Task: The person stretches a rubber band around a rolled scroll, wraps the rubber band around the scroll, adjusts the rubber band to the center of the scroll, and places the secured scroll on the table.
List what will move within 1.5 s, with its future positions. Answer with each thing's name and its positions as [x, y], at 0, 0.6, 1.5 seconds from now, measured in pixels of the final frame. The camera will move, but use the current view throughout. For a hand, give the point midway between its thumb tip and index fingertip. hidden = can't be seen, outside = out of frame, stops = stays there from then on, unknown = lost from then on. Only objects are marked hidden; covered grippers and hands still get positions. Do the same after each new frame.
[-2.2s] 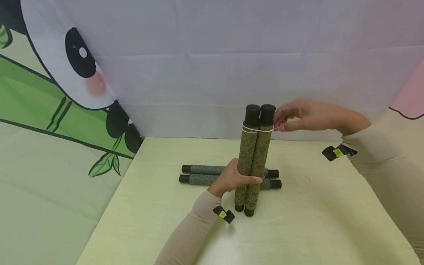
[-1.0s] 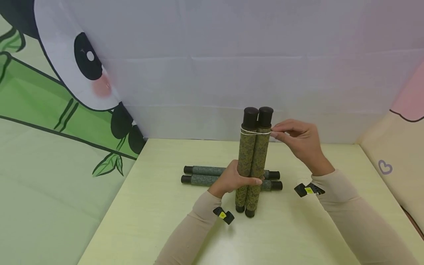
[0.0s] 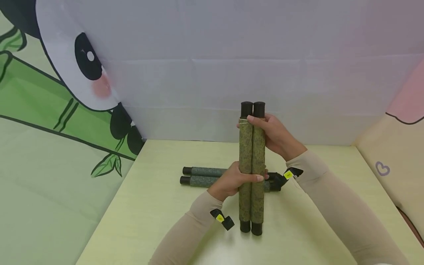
right hand: [238, 118] [235, 131] [235, 128]

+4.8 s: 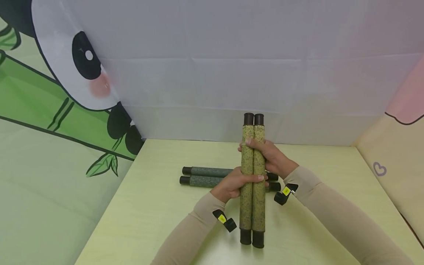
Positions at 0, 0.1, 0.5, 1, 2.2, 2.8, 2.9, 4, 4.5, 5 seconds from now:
pair of yellow patterned scrolls: [253, 174] [252, 172] [249, 175] [254, 168] [257, 163] [256, 160] [257, 161] [254, 165] [254, 164] [251, 162]
left hand: [258, 174] [257, 173] [254, 176] [257, 189] [261, 183] [261, 180] [261, 181] [259, 184] [258, 185] [256, 182]
right hand: [238, 142] [237, 144] [235, 145] [241, 137] [244, 133] [246, 126] [245, 123] [240, 143] [240, 134] [236, 143]

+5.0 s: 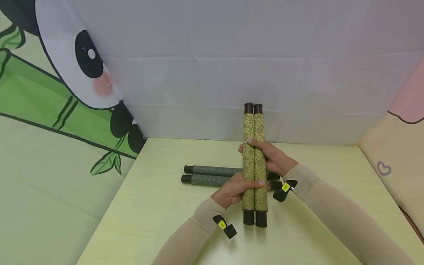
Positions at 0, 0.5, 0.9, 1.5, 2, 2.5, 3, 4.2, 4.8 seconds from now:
white rubber band: [254, 143] [254, 144] [253, 145] [252, 146] [253, 148] [252, 150] [250, 151] [251, 156] [252, 155]
right hand: [239, 141] [244, 132] [239, 137] [238, 144] [240, 136] [237, 145] [237, 143] [236, 153] [240, 140]

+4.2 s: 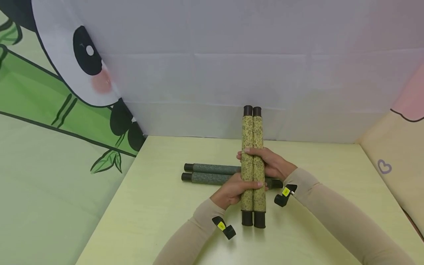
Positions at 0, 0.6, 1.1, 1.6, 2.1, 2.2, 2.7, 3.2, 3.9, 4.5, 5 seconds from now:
pair of yellow patterned scrolls: [253, 160] [253, 159] [250, 156] [251, 155] [252, 159] [253, 160] [254, 157] [246, 160] [243, 162] [237, 151] [235, 151]
white rubber band: [252, 152] [253, 151] [250, 150] [250, 154] [252, 156] [253, 158] [254, 156] [247, 160] [241, 162] [236, 151] [234, 150]
left hand: [257, 179] [256, 178] [255, 175] [256, 174] [253, 180] [253, 182] [240, 170] [239, 164] [239, 166] [234, 154] [232, 156]
right hand: [237, 149] [241, 136] [235, 145] [236, 151] [249, 136] [252, 137] [263, 138] [265, 148] [258, 160] [260, 193] [268, 199]

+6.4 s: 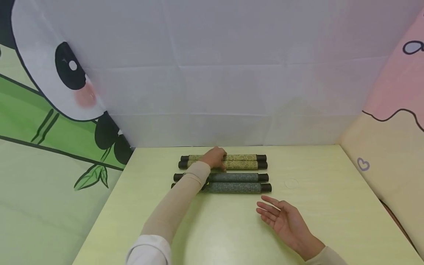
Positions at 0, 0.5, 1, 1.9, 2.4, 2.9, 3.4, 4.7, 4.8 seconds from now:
pair of gray-green patterned scrolls: [221, 183] [221, 183] [221, 183] [222, 182] [222, 182] [223, 178] [225, 165] [230, 155] [230, 155]
left hand: [220, 167] [221, 156] [229, 167] [225, 183] [224, 183] [224, 181] [224, 166] [227, 156] [228, 155]
right hand: [260, 198] [261, 195] [261, 191] [263, 195] [263, 196] [255, 201] [253, 196] [256, 176] [258, 169]

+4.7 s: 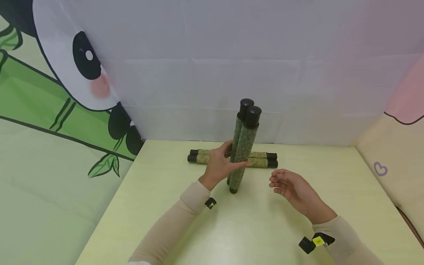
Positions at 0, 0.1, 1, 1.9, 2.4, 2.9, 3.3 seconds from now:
left hand: [238, 153] [239, 153] [238, 153] [232, 150] [242, 157] [248, 155] [249, 157]
right hand: [267, 175] [269, 168] [234, 123] [232, 123] stops

